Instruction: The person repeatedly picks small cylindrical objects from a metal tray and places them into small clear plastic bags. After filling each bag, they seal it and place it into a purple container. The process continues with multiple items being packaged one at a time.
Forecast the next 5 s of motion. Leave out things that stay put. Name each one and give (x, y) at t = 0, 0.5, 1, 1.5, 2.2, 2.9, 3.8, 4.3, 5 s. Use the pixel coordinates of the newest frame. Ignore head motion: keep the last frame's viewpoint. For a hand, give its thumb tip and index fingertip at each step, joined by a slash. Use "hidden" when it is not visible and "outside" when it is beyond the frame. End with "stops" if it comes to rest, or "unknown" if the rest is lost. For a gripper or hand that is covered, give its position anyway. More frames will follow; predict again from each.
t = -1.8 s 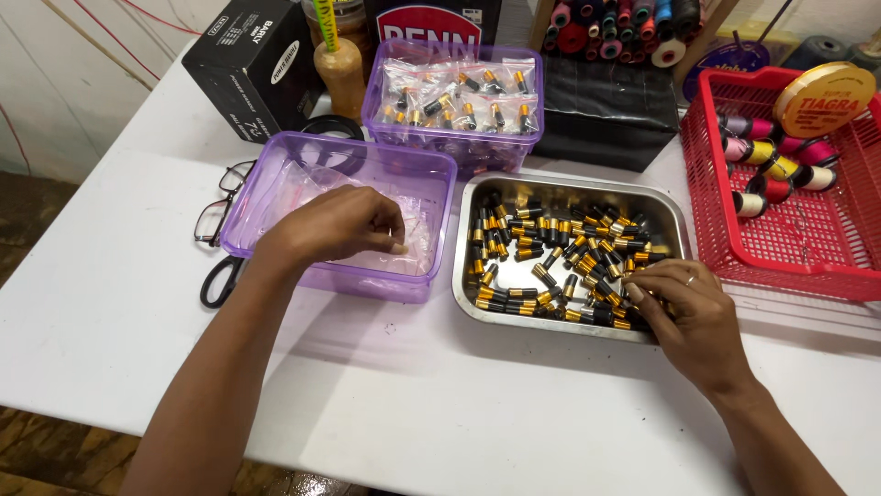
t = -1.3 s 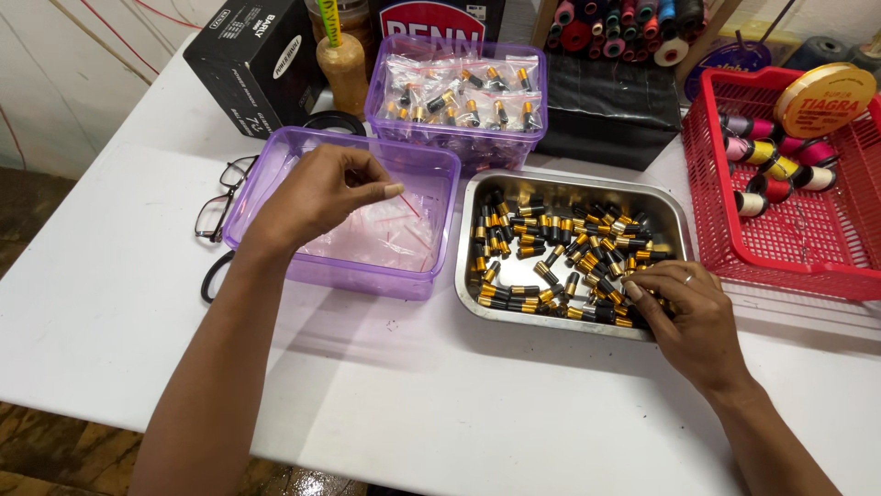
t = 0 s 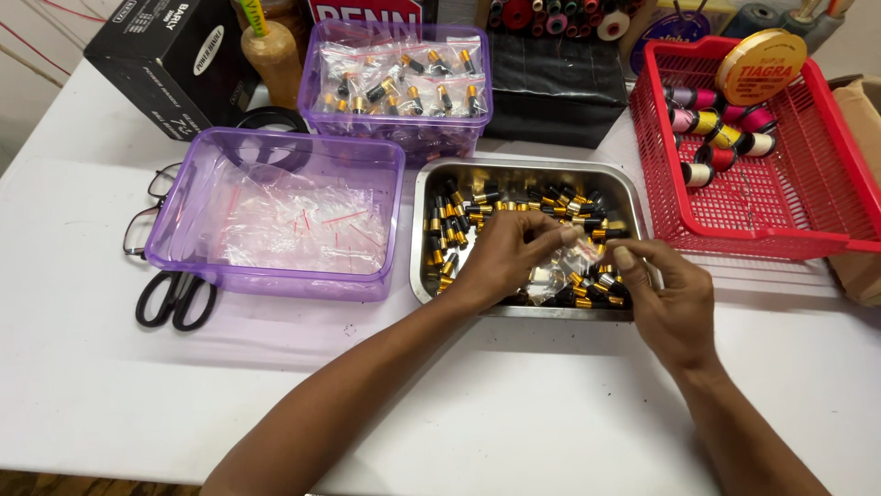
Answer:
small clear zip bag: (567, 265) (582, 275) (588, 254) (586, 253) (556, 221) (548, 221) (545, 222) (553, 221) (581, 205)
small black and silver cylinder: hidden hidden hidden hidden (598, 267) (575, 209) hidden hidden (570, 227)
left hand: (575, 231)/(569, 240) (596, 251)/(601, 247) (603, 289)/(608, 223) (606, 279)/(610, 238) (575, 250)/(567, 197) (575, 249)/(560, 197) (570, 240)/(562, 194) (584, 251)/(573, 170) (552, 202)/(557, 218)
right hand: (614, 250)/(604, 245) (601, 288)/(600, 267) (612, 276)/(612, 271) (673, 264)/(614, 247) (613, 281)/(584, 263) (571, 221)/(579, 200) (556, 240)/(552, 234) (570, 226)/(558, 238) (604, 206)/(599, 200)

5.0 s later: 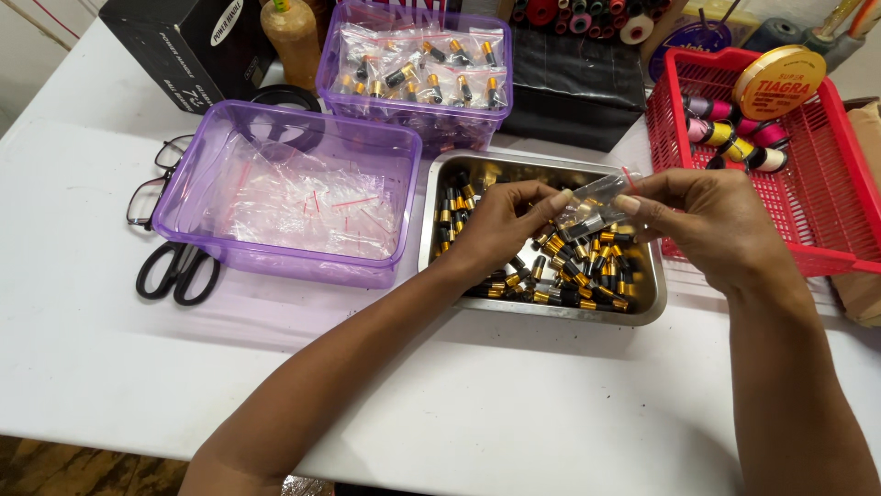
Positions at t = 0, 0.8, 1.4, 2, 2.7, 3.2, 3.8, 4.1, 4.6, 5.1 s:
small clear zip bag: (597, 203) (592, 203) (572, 219) (562, 210) (556, 201) (558, 207) (557, 216) stops
small black and silver cylinder: (585, 225) (581, 218) (564, 226) (547, 233) (538, 224) (544, 234) stops
left hand: (570, 198)/(572, 214) (591, 249)/(592, 213) (578, 204)/(576, 211) (570, 186)/(567, 187) (554, 171)/(553, 173) (565, 182)/(565, 184) (567, 184)/(563, 192) stops
right hand: (620, 206)/(615, 200) (618, 197)/(615, 194) (579, 226)/(570, 217) (578, 202)/(579, 201) (584, 194)/(583, 207) (578, 193)/(575, 204) (574, 193)/(572, 199) (571, 195)/(568, 205) (568, 195)/(563, 206) (573, 191)/(567, 199)

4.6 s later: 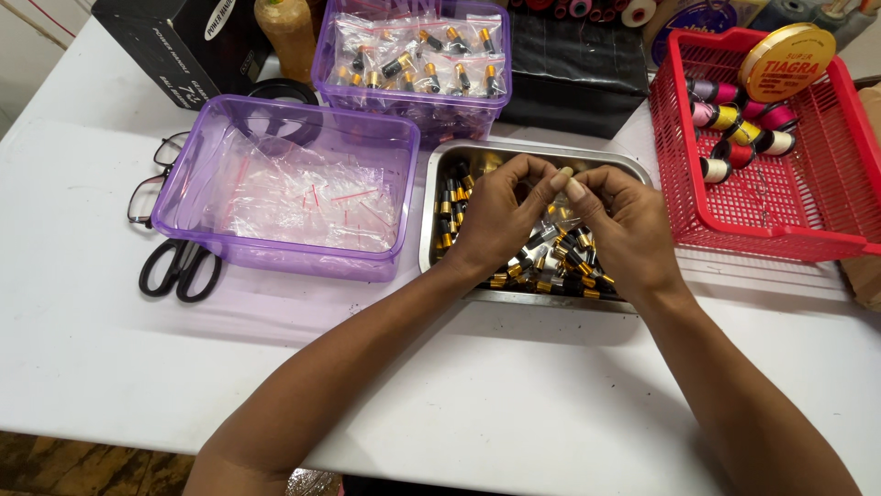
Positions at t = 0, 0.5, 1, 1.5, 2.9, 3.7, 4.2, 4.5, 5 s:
small clear zip bag: (557, 208) (560, 204) (561, 197) (554, 195) (576, 199) (560, 201) (553, 193) (553, 193) (554, 203)
left hand: (563, 174)/(561, 183) (564, 172)/(560, 180) (559, 166)/(558, 175) (548, 161)/(549, 171) (568, 175)/(566, 184) (557, 165)/(557, 171) (542, 153)/(544, 164) (549, 160)/(550, 170) (557, 168)/(554, 185)
right hand: (568, 183)/(562, 194) (572, 179)/(566, 186) (577, 168)/(566, 184) (571, 176)/(569, 191) (595, 162)/(588, 175) (583, 184)/(586, 195) (578, 184)/(582, 191) (571, 182)/(571, 193) (564, 189)/(565, 203)

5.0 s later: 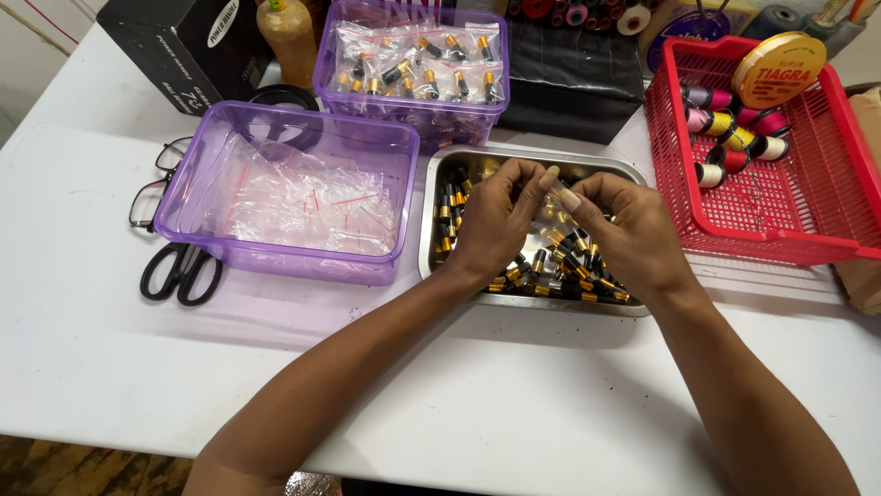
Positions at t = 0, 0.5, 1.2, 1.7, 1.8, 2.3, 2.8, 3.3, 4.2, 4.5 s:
small clear zip bag: (552, 208) (575, 193) (588, 195) (593, 194) (585, 164) (585, 150) (568, 144) (555, 75) (387, 64) (385, 56)
small black and silver cylinder: hidden hidden (560, 209) (560, 206) (562, 202) (572, 179) (556, 173) (520, 95) hidden hidden
left hand: (555, 174)/(551, 191) (567, 186)/(563, 185) (587, 217)/(576, 202) (582, 206)/(579, 200) (568, 192)/(567, 186) (562, 179)/(561, 179) (541, 169)/(547, 173) (526, 167)/(543, 186) (525, 228)/(522, 232) (549, 195)/(560, 214)
right hand: (561, 194)/(562, 208) (600, 156)/(587, 173) (610, 156)/(607, 169) (619, 151)/(614, 159) (617, 155)/(599, 161) (582, 168)/(580, 182) (559, 193)/(572, 144) (555, 90)/(546, 68) (350, 90)/(358, 101) (448, 77)/(441, 40)

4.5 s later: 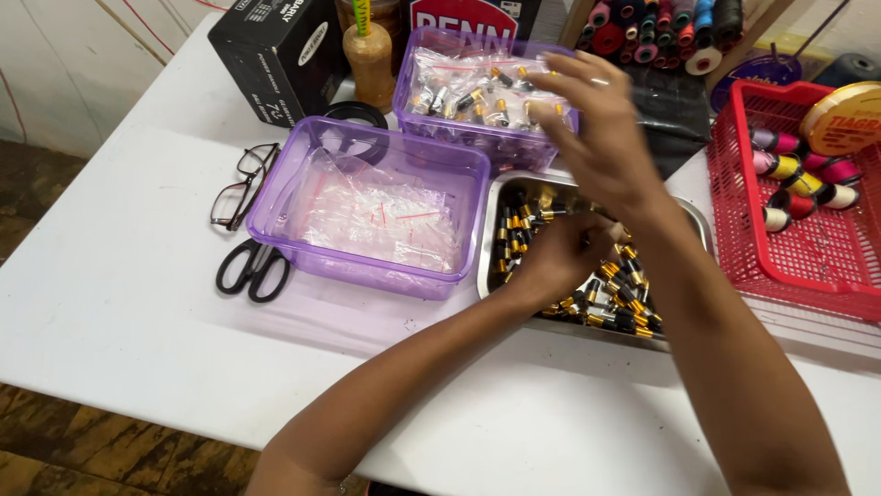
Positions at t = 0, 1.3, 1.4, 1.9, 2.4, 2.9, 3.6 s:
small clear zip bag: hidden (402, 226) (398, 217) (404, 217) (413, 164) (656, 285) (617, 303)
left hand: (617, 229)/(625, 247) (383, 223)/(388, 216) (389, 211)/(387, 205) (395, 204)/(392, 206) (405, 161)/(388, 165) (646, 276)/(636, 283) (644, 292)/(635, 283)
right hand: (534, 110)/(529, 75) (660, 321)/(654, 319) (661, 319)/(654, 320) (660, 318)/(653, 320) (660, 322)/(652, 316) (688, 321)/(692, 285) (630, 326)/(647, 297)

